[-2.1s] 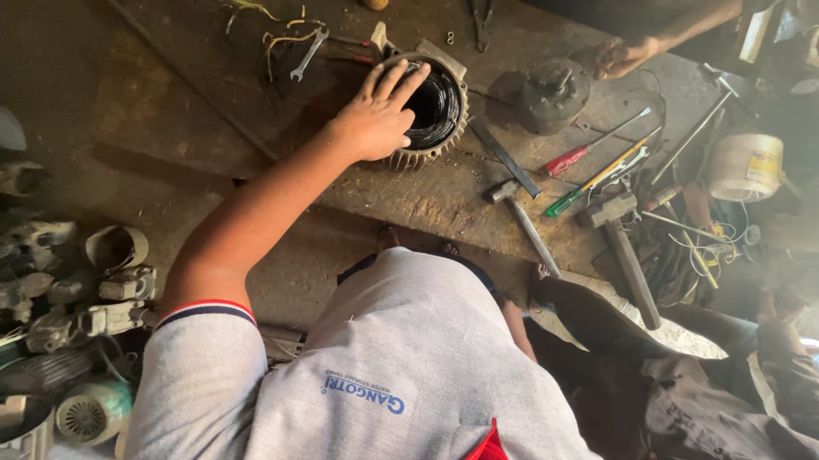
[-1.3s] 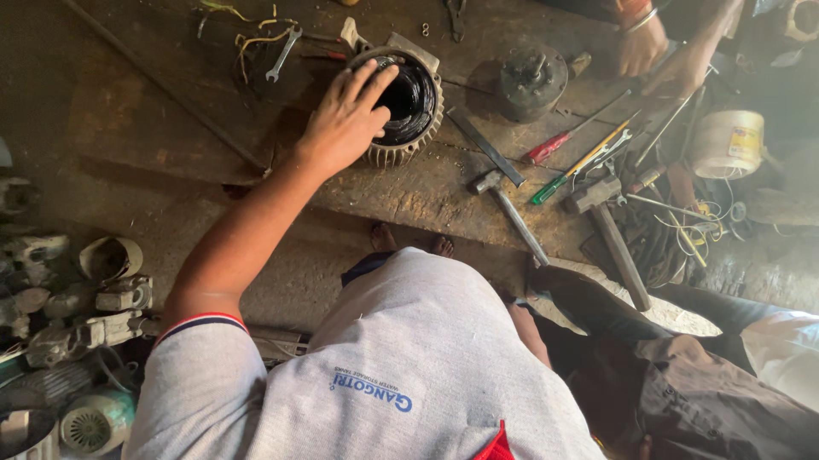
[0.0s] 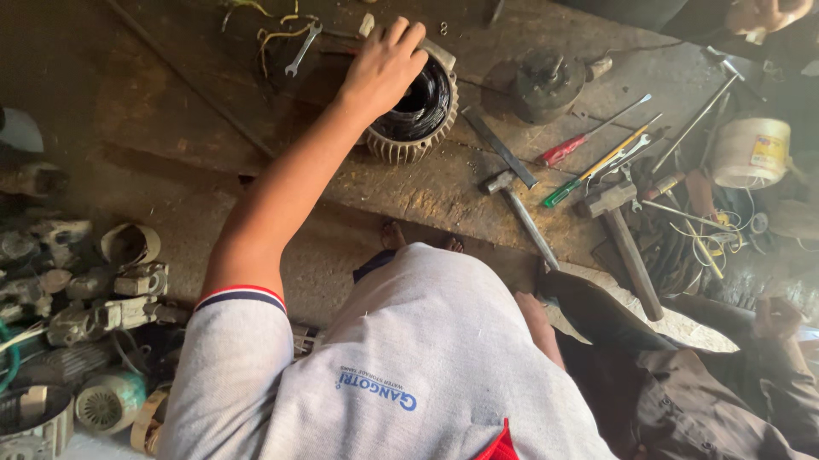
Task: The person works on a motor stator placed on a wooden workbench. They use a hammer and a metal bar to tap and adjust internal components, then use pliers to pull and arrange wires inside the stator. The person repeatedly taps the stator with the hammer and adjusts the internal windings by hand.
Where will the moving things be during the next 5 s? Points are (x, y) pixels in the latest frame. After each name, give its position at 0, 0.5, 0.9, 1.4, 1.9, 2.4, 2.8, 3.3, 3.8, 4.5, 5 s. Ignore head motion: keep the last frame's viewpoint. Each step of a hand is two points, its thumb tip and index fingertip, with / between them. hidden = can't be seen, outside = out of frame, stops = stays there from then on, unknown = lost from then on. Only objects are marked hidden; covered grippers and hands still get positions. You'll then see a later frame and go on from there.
black wire coil bundle: hidden hidden hidden (432, 59) (426, 59) (433, 58) (428, 61) (570, 20) (517, 125) (243, 145) (229, 137)
left hand: (411, 64)/(409, 61) (417, 61)/(417, 60) (417, 64)/(420, 67) (413, 79)/(418, 58) (403, 73)/(426, 46) (409, 69)/(418, 57) (400, 60)/(417, 48) (413, 64)/(421, 61) (525, 138)/(509, 109) (219, 149)/(227, 159) (214, 139)/(196, 141)
right hand: (506, 296)/(504, 283) (505, 303)/(508, 307) (504, 268)/(508, 242) (477, 210)/(476, 186) (434, 89)/(442, 46) (434, 77)/(442, 58) (443, 82)/(448, 61) (560, 40)/(570, 17) (510, 141)/(521, 123) (522, 214)/(517, 191) (522, 207)/(518, 188)

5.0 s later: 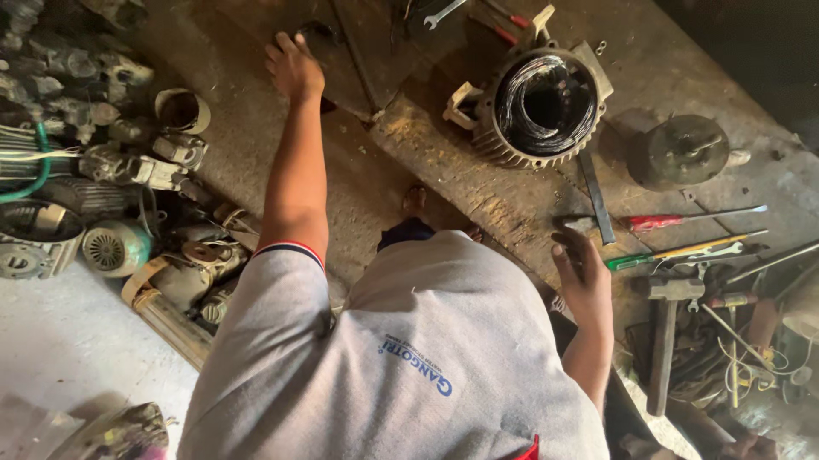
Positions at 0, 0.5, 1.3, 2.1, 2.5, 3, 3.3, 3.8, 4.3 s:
black wire coil bundle: hidden hidden (536, 64) (546, 61) (540, 64) (508, 48) (481, 27) (319, 46) (279, 23)
left hand: (299, 30)/(280, 24) (317, 26)/(281, 8) (508, 118)/(516, 111) (524, 119)/(521, 102) (525, 126)/(522, 106) (515, 30)/(511, 43) outside/(446, 8) (283, 8)/(306, 23) (282, 34)/(275, 31)
right hand: (558, 247)/(563, 228) (556, 239)/(559, 220) (540, 249)/(546, 231) (547, 243)/(554, 225) (540, 165)/(575, 102) (549, 154)/(562, 117) (546, 156)/(562, 117) (536, 161)/(552, 112) (554, 159)/(581, 98)

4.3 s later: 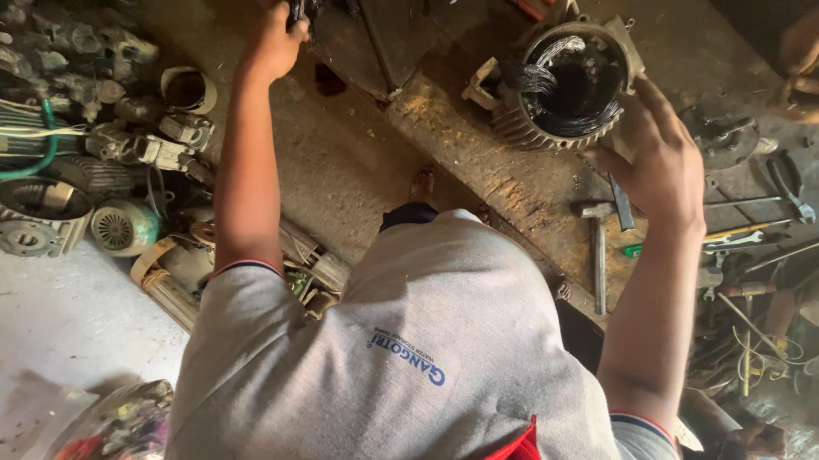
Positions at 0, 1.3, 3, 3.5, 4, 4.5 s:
black wire coil bundle: (302, 13) outside outside hidden hidden hidden
black wire coil bundle: (537, 80) (537, 80) (537, 80) (537, 80) (513, 44) outside
left hand: (305, 24)/(297, 21) (309, 9)/outside outside outside (522, 45)/(510, 24) outside
right hand: (592, 152)/(625, 88) (575, 228)/(598, 203) (531, 287)/(553, 278) (562, 253)/(576, 237) (589, 214)/(599, 190) (597, 220)/(601, 198)

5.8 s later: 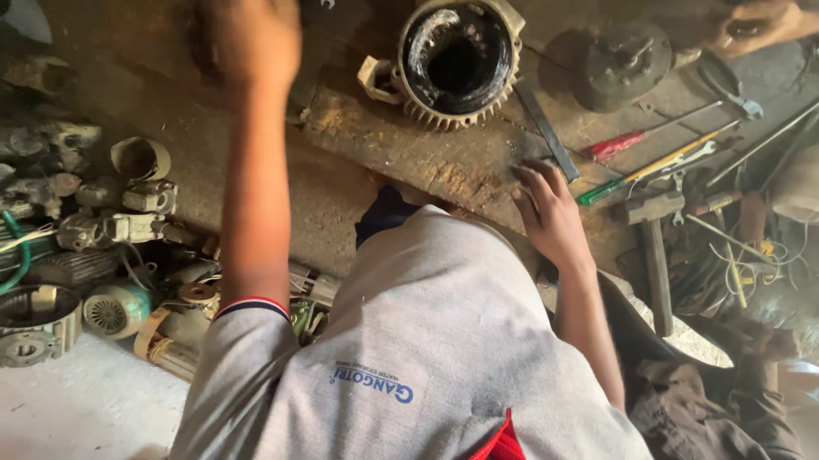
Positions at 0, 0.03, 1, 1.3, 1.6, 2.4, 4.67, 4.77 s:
finned motor stator housing: (457, 60) (457, 60) (457, 60) (457, 60) (463, 60) (469, 71) (462, 78) (462, 78)
left hand: outside (327, 2)/(307, 1) (446, 28)/outside (438, 53)/(427, 12) (416, 33)/outside (432, 115)/(400, 71) unknown
right hand: (513, 193)/(514, 167) (512, 191)/(513, 164) (557, 213)/(558, 191) (554, 211)/(556, 188) (530, 211)/(539, 180) (534, 90)/(541, 53) (539, 190)/(524, 183) (540, 191)/(523, 183)

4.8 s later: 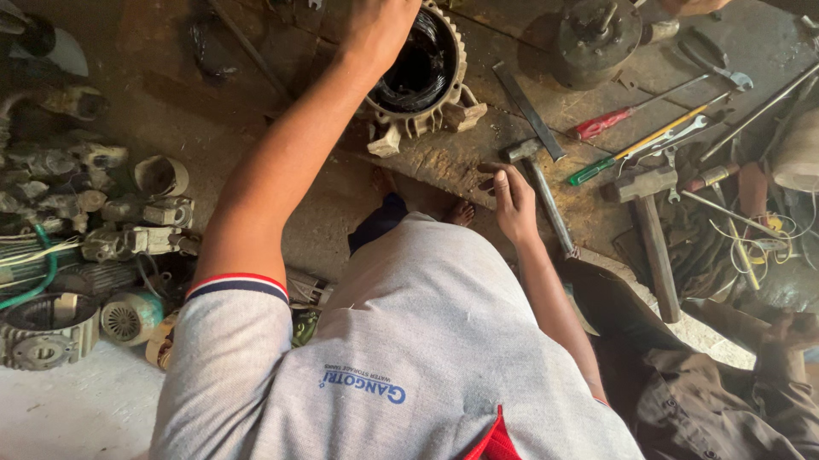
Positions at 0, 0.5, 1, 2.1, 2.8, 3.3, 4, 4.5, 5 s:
black wire coil bundle: hidden (406, 28) (422, 57) (433, 56) (427, 22) (419, 28) (409, 28) stops
dark-handled pliers: (717, 61) (717, 61) (717, 61) (714, 62) (576, 175) (487, 74) (445, 49) (442, 63) (445, 15)
right hand: (497, 171)/(483, 165) (513, 178)/(496, 178) (528, 189)/(512, 183) (730, 82)/(737, 79) (593, 155)/(585, 141) (505, 91)/(517, 80) (471, 70)/(475, 41) (473, 65)/(475, 54) (468, 45)/(466, 21)

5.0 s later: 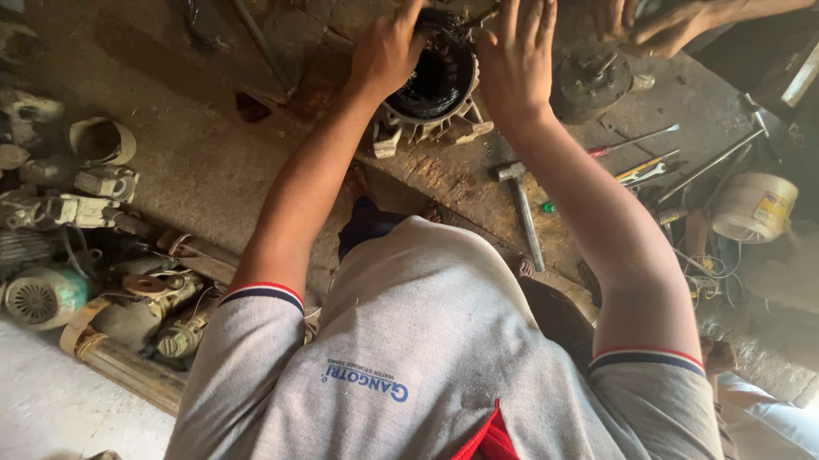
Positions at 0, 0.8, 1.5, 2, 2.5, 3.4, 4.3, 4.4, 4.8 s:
black wire coil bundle: (439, 22) (435, 17) (409, 37) (420, 36) (412, 34) (225, 116) (197, 34) (197, 31) (187, 1)
dark-handled pliers: (484, 20) (509, 39) (604, 74) (482, 49) (446, 39) (583, 162) (509, 203) (505, 207) (514, 216)
left hand: (427, 30)/outside (430, 24)/outside outside/(408, 20) outside/(397, 20) outside/(394, 24) (218, 98)/(225, 102) (177, 4)/outside (178, 4)/outside outside
right hand: (495, 54)/(496, 31) (490, 60)/(510, 32) (591, 83)/(582, 39) (466, 75)/(467, 61) (450, 76)/(457, 56) (580, 169)/(583, 184) (521, 216)/(533, 245) (520, 222)/(528, 247) (523, 234)/(526, 261)

